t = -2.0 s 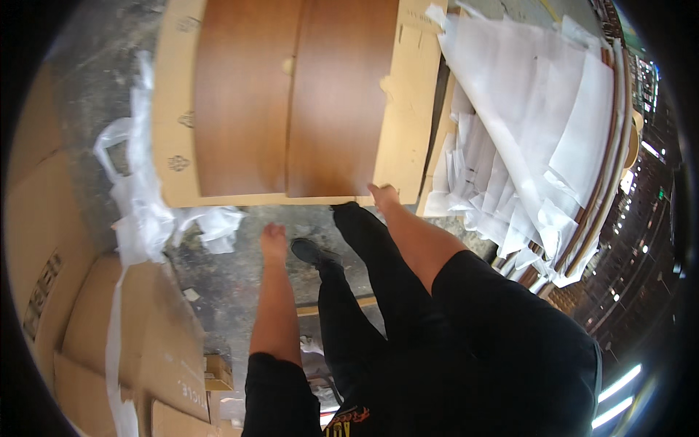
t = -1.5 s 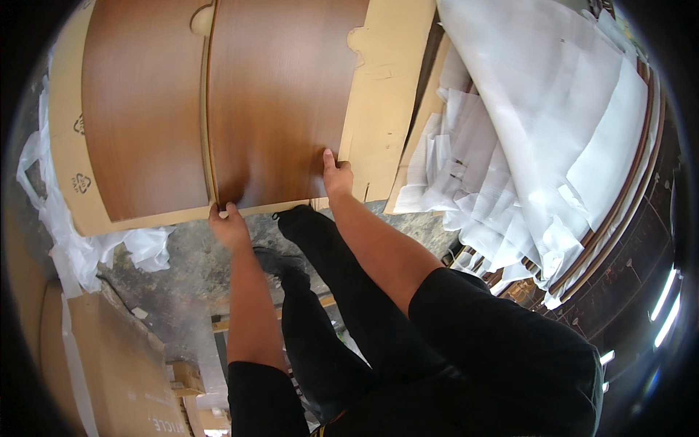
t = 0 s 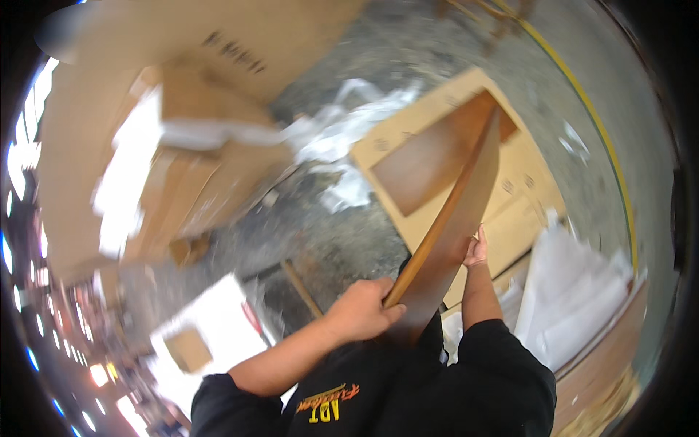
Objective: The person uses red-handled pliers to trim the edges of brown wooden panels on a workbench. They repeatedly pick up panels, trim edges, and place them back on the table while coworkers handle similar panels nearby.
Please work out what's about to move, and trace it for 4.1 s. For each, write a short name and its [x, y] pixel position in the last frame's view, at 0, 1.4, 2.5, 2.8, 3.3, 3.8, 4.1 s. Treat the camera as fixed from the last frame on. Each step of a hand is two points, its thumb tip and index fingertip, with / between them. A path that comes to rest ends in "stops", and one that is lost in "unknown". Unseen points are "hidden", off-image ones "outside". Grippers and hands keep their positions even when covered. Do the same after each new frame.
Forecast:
brown wooden panel with notch: [450, 224] [260, 356] [210, 390] [206, 389] [205, 393] [212, 383] [213, 386]
red-handled pliers: hidden hidden [271, 323] [259, 314] [220, 347] [222, 366] [218, 369]
left hand: [403, 308]/[387, 300] [300, 405]/[303, 401] [234, 408]/[239, 413] [216, 395]/[217, 397] [218, 397]/[214, 398] [227, 394]/[229, 397] [225, 393]/[227, 395]
right hand: [475, 226]/[453, 226] [222, 329]/[227, 318] [266, 312]/[257, 312] [258, 308]/[256, 302] [225, 348]/[225, 339] [222, 362]/[220, 360] [217, 363]/[215, 364]

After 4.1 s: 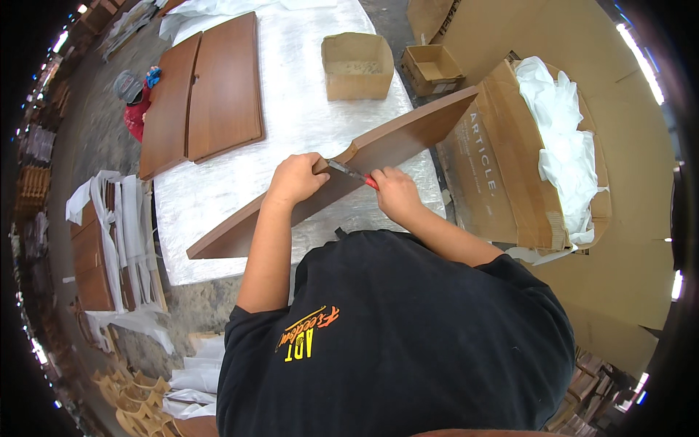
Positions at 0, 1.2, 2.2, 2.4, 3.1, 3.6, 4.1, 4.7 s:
red-handled pliers: [365, 179] [371, 188] [376, 196] [376, 197] [375, 197] [376, 198] [367, 191] [364, 192]
left hand: [326, 177]/[317, 170] [328, 180]/[319, 175] [334, 192]/[327, 186] [334, 192]/[327, 187] [332, 187]/[326, 183] [331, 187]/[324, 182] [328, 182]/[321, 177] [327, 178]/[319, 174]
right hand: [376, 186]/[374, 180] [366, 205]/[378, 201] [382, 202]/[383, 197] [383, 203]/[383, 197] [367, 206]/[384, 213] [372, 201]/[385, 218] [369, 205]/[376, 201] [369, 203]/[373, 196]

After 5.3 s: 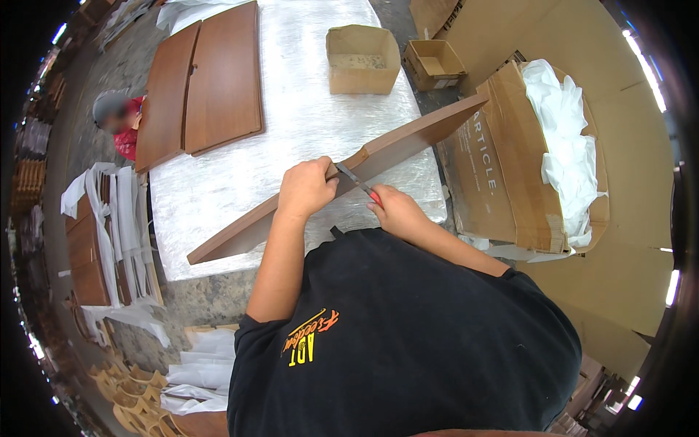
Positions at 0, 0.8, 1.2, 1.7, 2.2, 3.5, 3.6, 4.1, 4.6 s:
brown wooden panel with notch: [352, 170] [356, 174] [358, 170] [365, 164] [365, 175] [369, 184] stops
red-handled pliers: [368, 191] [379, 195] [378, 197] [384, 71] [371, 53] [399, 211] [400, 212] [399, 215] [394, 221]
left hand: [334, 179]/[326, 174] [336, 187]/[328, 182] [335, 185]/[326, 179] [342, 177]/[330, 182] [351, 186]/[338, 188] [350, 205]/[351, 192] stops
right hand: [371, 205]/[380, 200] [369, 208]/[384, 213] [374, 202]/[385, 214] [382, 60]/[378, 78] [367, 42]/[358, 55] [395, 227]/[396, 227] [395, 224]/[396, 225] [389, 220]/[395, 231] [394, 211]/[392, 239]

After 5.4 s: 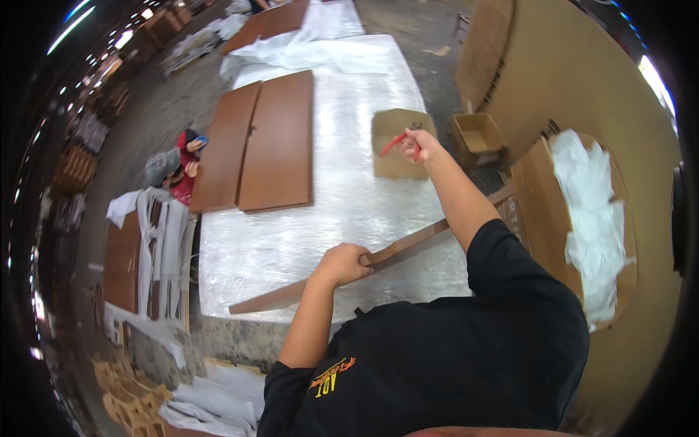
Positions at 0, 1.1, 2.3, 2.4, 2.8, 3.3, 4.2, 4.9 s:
brown wooden panel with notch: [384, 256] [351, 241] [353, 222] [335, 232] stops
brown wooden panel with notch: hidden [432, 409] [432, 409] [432, 409] [432, 409] [426, 393] [397, 395] [419, 351]
red-handled pliers: [406, 142] [454, 337] [424, 280] [424, 266] stops
left hand: [369, 271]/[363, 257] [319, 205]/[308, 211] [331, 264]/[328, 235] [340, 266]/[341, 253] [411, 365]/[410, 365] [445, 372]/[459, 367] [411, 395]/[403, 383] [326, 338]/[322, 344]
right hand: [403, 125]/[395, 136] [462, 328]/[447, 333] [412, 281]/[409, 282] [407, 292]/[407, 294] [399, 391]/[393, 387] [413, 387]/[403, 380] [415, 422]/[414, 414] [460, 375]/[459, 372]

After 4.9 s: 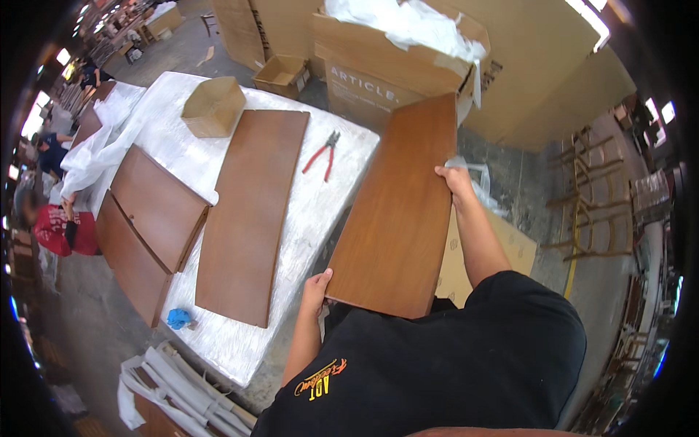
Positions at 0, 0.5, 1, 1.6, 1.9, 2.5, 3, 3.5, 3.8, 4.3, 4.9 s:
brown wooden panel with notch: [400, 208] [374, 180] [365, 171] [359, 191] [358, 182] [356, 173] [357, 165] [336, 166] [326, 168] stops
red-handled pliers: [324, 153] [324, 153] [324, 153] [329, 167] [331, 161] [326, 60] [400, 50] [378, 43] [366, 51] stops
left hand: [329, 269]/[335, 281] [350, 244]/[339, 225] [342, 254]/[334, 211] [349, 260]/[339, 220] [349, 242]/[337, 214] [339, 233]/[329, 212] [338, 221]/[334, 214] [324, 227]/[318, 214] [313, 234]/[306, 222] [321, 191]/[308, 180] [318, 172]/[312, 173]
right hand: [438, 168]/[436, 171] [376, 154]/[387, 155] [304, 117]/[312, 126] [314, 175]/[320, 177] [322, 163]/[327, 164] [336, 70]/[342, 67] [390, 51]/[391, 54] [369, 47]/[370, 47] [355, 47]/[356, 48] stops

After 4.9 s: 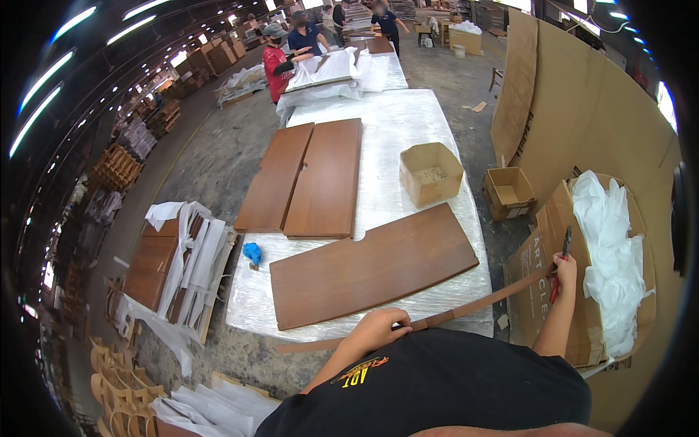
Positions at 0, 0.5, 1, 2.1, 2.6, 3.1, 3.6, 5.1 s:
brown wooden panel with notch: [437, 319] [436, 320] [441, 318] [445, 313] [445, 310] [435, 311] stops
red-handled pliers: [561, 262] [562, 261] [561, 261] [562, 258] [562, 256] [562, 245] [560, 245] [566, 256]
left hand: [410, 330]/[407, 325] [418, 327]/[415, 319] [427, 326]/[425, 320] [433, 319]/[433, 313] [433, 321]/[432, 312] [427, 322]/[427, 312] [181, 302]/[165, 300] [403, 321]/[399, 308]
right hand: [557, 257]/[556, 257] [556, 259]/[556, 258] [557, 257]/[557, 257] [559, 249]/[559, 250] [559, 248]/[558, 248] [556, 242]/[555, 242] [554, 239]/[554, 239] [559, 254]/[563, 262]

